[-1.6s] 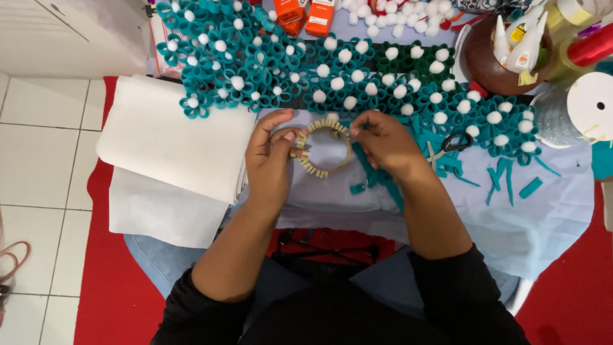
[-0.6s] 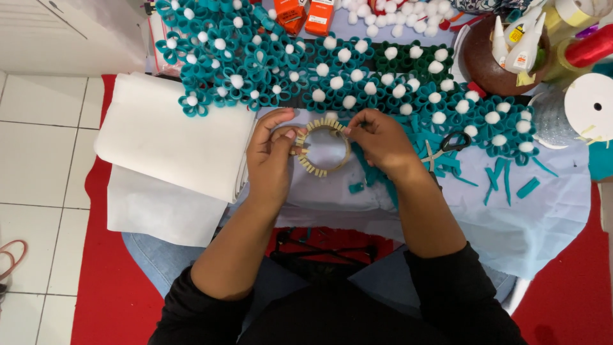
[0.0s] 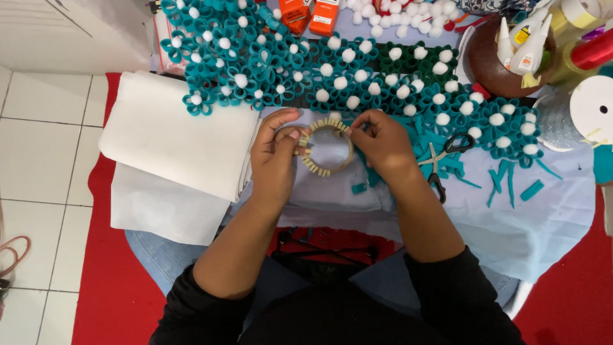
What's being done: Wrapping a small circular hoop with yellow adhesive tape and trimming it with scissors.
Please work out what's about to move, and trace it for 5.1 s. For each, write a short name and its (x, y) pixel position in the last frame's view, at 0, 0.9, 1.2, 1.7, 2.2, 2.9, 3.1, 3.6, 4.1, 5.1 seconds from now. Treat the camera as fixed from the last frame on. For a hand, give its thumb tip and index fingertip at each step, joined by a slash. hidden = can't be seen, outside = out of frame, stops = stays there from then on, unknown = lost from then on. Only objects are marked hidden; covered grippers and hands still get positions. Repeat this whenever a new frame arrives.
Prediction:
left hand: (295, 133)/(299, 116) (325, 156)/(328, 125) (323, 154)/(324, 123) (313, 147)/(314, 124) (313, 147)/(313, 126) (315, 149)/(317, 123) (325, 157)/(327, 123) (341, 172)/(350, 140) (336, 166)/(351, 143) (321, 156)/(338, 145)
right hand: (355, 133)/(354, 130) (352, 140)/(347, 138) (368, 133)/(363, 136) (362, 135)/(357, 140) (360, 133)/(357, 139) (374, 128)/(372, 123) (371, 137)/(364, 131) (357, 146)/(358, 142) (368, 144)/(366, 146) (361, 139)/(357, 147)

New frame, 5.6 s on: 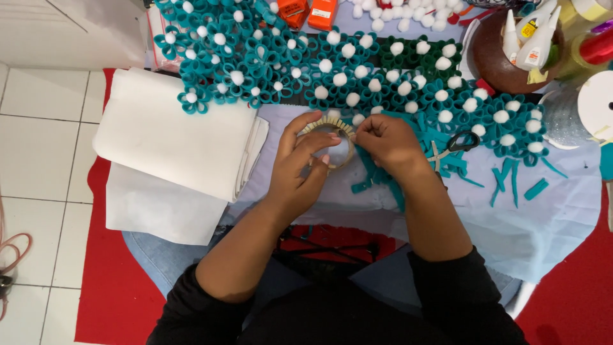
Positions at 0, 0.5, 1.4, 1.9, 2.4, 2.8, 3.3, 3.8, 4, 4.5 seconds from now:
left hand: (322, 152)/(339, 141) (321, 152)/(337, 137) (342, 176)/(351, 143) (336, 168)/(348, 142) (318, 152)/(328, 134) (319, 151)/(328, 134) (319, 151)/(329, 134) (340, 170)/(344, 137) (346, 174)/(357, 148) (344, 177)/(368, 151)
right hand: (360, 133)/(359, 141) (375, 128)/(375, 123) (355, 151)/(358, 144) (370, 144)/(368, 143) (365, 140)/(360, 144) (364, 140)/(361, 145) (363, 141)/(364, 143) (354, 154)/(352, 143) (354, 155)/(355, 148) (359, 155)/(355, 154)

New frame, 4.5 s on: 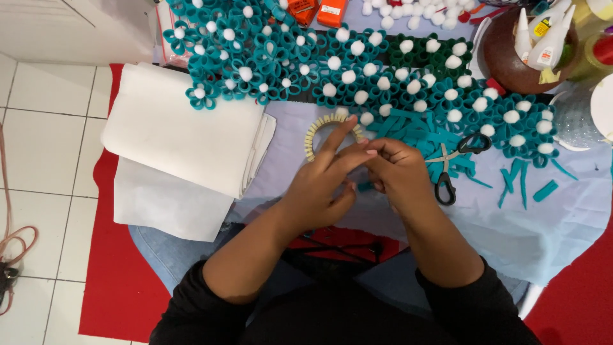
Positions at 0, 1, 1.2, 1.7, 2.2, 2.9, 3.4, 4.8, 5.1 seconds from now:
left hand: (350, 175)/(375, 150) (338, 159)/(353, 141) (335, 157)/(348, 140) (335, 158)/(349, 140) (350, 179)/(363, 139) (338, 168)/(355, 133) (335, 160)/(345, 134) (343, 170)/(349, 133) (350, 180)/(361, 142)
right hand: (364, 154)/(361, 153) (372, 144)/(367, 149) (372, 145)/(366, 149) (369, 144)/(368, 149) (360, 158)/(360, 151) (373, 148)/(371, 146) (370, 148)/(366, 150) (360, 158)/(358, 149) (358, 162)/(357, 155)

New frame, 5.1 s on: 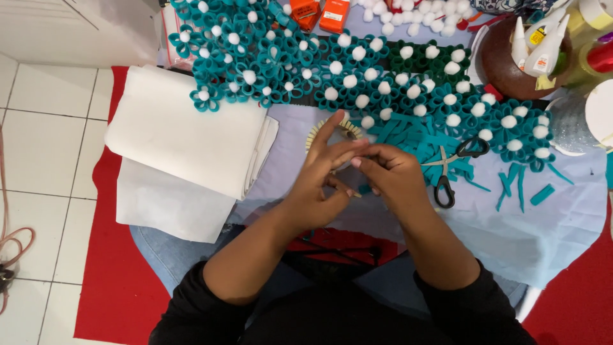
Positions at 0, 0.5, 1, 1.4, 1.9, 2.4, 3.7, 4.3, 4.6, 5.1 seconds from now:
left hand: (351, 181)/(362, 144) (352, 179)/(369, 147) (341, 159)/(343, 135) (340, 157)/(341, 133) (343, 158)/(345, 135) (341, 157)/(343, 135) (340, 156)/(342, 136) (345, 158)/(344, 134) (344, 158)/(349, 138) (337, 154)/(343, 138)
right hand: (358, 163)/(357, 156) (357, 161)/(358, 157) (363, 159)/(358, 152) (362, 160)/(356, 155) (371, 152)/(368, 145) (372, 155)/(368, 159) (366, 152)/(370, 160) (362, 161)/(357, 153) (368, 160)/(363, 158) (371, 159)/(365, 159)

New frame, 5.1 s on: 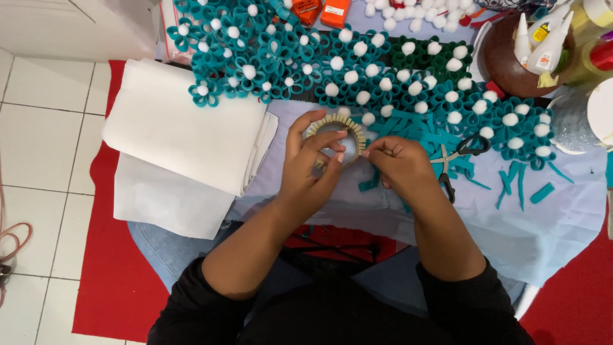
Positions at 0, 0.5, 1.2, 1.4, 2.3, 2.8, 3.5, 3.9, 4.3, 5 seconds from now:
left hand: (339, 151)/(345, 135) (339, 152)/(345, 135) (338, 157)/(342, 132) (335, 157)/(339, 127) (328, 153)/(341, 132) (329, 151)/(341, 133) (330, 152)/(343, 135) (332, 156)/(343, 133) (336, 159)/(346, 132) (325, 149)/(341, 130)
right hand: (372, 156)/(366, 156) (369, 156)/(367, 159) (373, 149)/(369, 147) (361, 162)/(357, 158) (371, 157)/(365, 161) (367, 157)/(366, 163) (368, 158)/(365, 164) (376, 149)/(373, 154) (361, 167)/(358, 160) (370, 159)/(363, 164)

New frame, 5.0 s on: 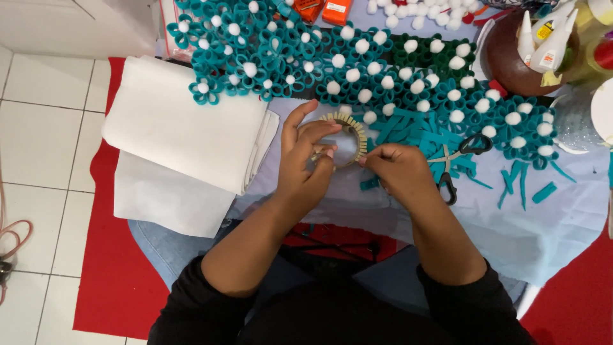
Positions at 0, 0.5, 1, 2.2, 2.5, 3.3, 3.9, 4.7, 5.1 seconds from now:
left hand: (325, 149)/(341, 130) (327, 148)/(341, 130) (326, 148)/(340, 130) (349, 171)/(362, 147) (330, 147)/(346, 128) (330, 148)/(345, 129) (339, 162)/(351, 138) (356, 185)/(383, 168) (339, 164)/(364, 128)
right hand: (370, 160)/(363, 164) (368, 158)/(363, 164) (364, 156)/(366, 172) (363, 167)/(360, 165) (369, 162)/(361, 167) (364, 161)/(360, 168) (374, 149)/(368, 141) (356, 162)/(355, 164) (378, 142)/(375, 141)

